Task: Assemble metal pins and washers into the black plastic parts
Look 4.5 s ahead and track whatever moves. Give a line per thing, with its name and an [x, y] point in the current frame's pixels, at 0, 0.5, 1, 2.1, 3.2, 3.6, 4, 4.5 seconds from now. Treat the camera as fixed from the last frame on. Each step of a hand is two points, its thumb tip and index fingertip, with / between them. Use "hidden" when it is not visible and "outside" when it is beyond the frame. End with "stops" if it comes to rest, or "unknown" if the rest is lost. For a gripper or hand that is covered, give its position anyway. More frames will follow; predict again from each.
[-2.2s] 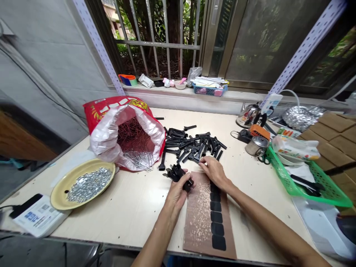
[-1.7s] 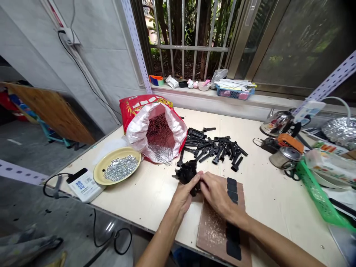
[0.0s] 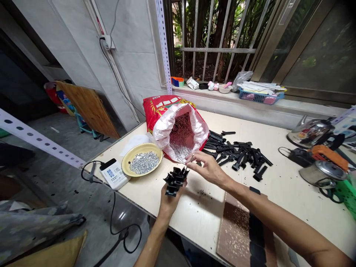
bunch of black plastic parts: [176, 180] [170, 180] [180, 179] [181, 173] [170, 167] [176, 168] [173, 166] [168, 163]
thin metal pin: hidden hidden [194, 149] [196, 144] [183, 191] [186, 196] [183, 191] [181, 186]
left hand: [188, 184]/[184, 176] [184, 182]/[180, 176] [186, 185]/[183, 179] [186, 180]/[184, 175] [183, 171]/[180, 169] [189, 172]/[187, 171] [187, 170]/[183, 167] [181, 166]/[177, 165]
right hand: [188, 166]/[187, 167] [183, 163]/[181, 161] [193, 153]/[194, 137] [193, 152]/[193, 151] [183, 148]/[185, 147] [185, 141]/[185, 127] [185, 142]/[181, 140] [193, 154]/[188, 153]

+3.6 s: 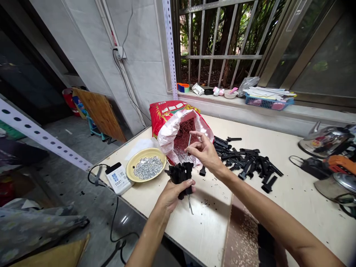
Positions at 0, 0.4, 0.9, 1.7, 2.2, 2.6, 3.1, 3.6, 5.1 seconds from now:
bunch of black plastic parts: [180, 175] [178, 172] [172, 169] [186, 170] [177, 163] [186, 165] [196, 160] [202, 160] [268, 159]
thin metal pin: [190, 205] [187, 200] [184, 194] hidden hidden hidden hidden hidden hidden
left hand: [193, 180]/[191, 178] [191, 177]/[188, 174] [186, 173]/[181, 172] [199, 176]/[194, 173] [189, 164]/[186, 162] [194, 164]/[193, 165] [192, 159]/[189, 156] [199, 158]/[202, 152] [248, 158]/[255, 155]
right hand: [190, 147]/[191, 133] [190, 149]/[186, 146] [197, 160]/[193, 159] [184, 162]/[184, 161] [203, 150]/[201, 144] [198, 161]/[194, 170] [194, 169]/[193, 162] [198, 170]/[197, 160] [261, 154]/[259, 154]

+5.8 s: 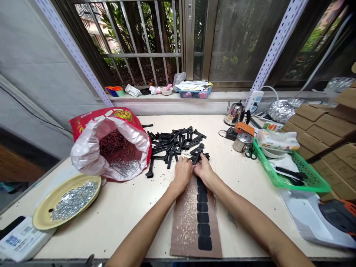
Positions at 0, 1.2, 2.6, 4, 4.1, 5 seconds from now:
black plastic part with pin: hidden [182, 190] hidden [195, 194] [196, 194] [188, 191]
handful of small metal washers: hidden [77, 206] [72, 209] [147, 196] [148, 195] [147, 193]
left hand: [192, 164]/[191, 165] [91, 203]/[73, 197] [79, 192]/[84, 192] [157, 194]/[160, 190] [160, 192]/[162, 189] [162, 190]/[164, 190]

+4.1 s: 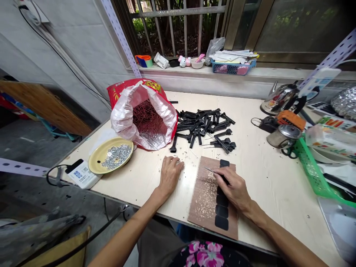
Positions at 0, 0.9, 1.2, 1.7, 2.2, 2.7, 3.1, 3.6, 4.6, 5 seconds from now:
black plastic part with pin: [224, 177] [218, 172] [218, 173] [217, 174] [215, 175] [249, 179] [255, 168] [251, 191] [270, 182] [270, 182]
left hand: [182, 166]/[184, 164] [188, 165]/[189, 165] [187, 167]/[188, 166] [188, 168]/[190, 167] [188, 167]/[189, 167] [209, 174]/[212, 170] [212, 184]/[213, 172] [211, 184]/[213, 172] [207, 184]/[212, 173] [173, 166]/[174, 163]
right hand: [218, 177]/[213, 173] [199, 169]/[194, 166] [198, 170]/[195, 169] [197, 170]/[196, 169] [196, 170]/[193, 169] [231, 174]/[225, 171] [234, 167]/[232, 168] [235, 177]/[232, 180] [240, 156]/[239, 157] [212, 135]/[213, 138]

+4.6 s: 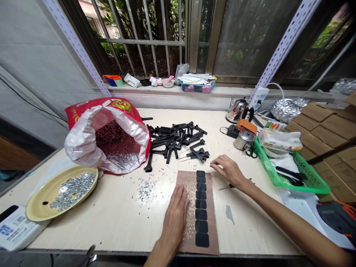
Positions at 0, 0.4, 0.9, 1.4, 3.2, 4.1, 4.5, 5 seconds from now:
black plastic part with pin: hidden [199, 155] [196, 158] [191, 172] hidden [232, 192] [244, 189] [244, 189]
left hand: [185, 202]/[189, 189] [147, 190]/[148, 186] [159, 172]/[161, 176] [165, 172]/[166, 172] [183, 184]/[182, 176] [183, 185]/[183, 177] [180, 185]/[182, 179] [153, 166]/[155, 165]
right hand: [212, 166]/[212, 166] [187, 149]/[189, 151] [188, 156]/[183, 155] [174, 172]/[172, 172] unknown

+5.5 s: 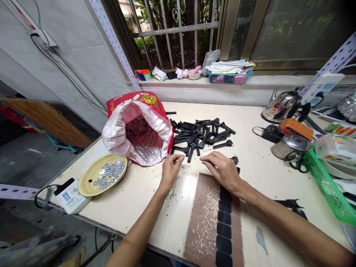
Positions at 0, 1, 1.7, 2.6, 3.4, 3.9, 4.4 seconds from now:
black plastic part with pin: [222, 161] [241, 185] [242, 188] [278, 199] [275, 226] [292, 222] [292, 222]
black plastic part with pin: [234, 162] [234, 162] [234, 162] [234, 162] [234, 162] [227, 159] [229, 163]
left hand: [184, 157]/[185, 158] [197, 174]/[198, 172] [203, 177]/[204, 176] [209, 189]/[211, 181] [208, 190]/[210, 181] [183, 178]/[185, 176] [185, 172]/[186, 174]
right hand: [205, 162]/[201, 159] [212, 177]/[209, 176] [211, 179]/[210, 178] [238, 206]/[234, 209] [241, 215]/[239, 214] [212, 162]/[212, 161] [214, 160]/[208, 156]

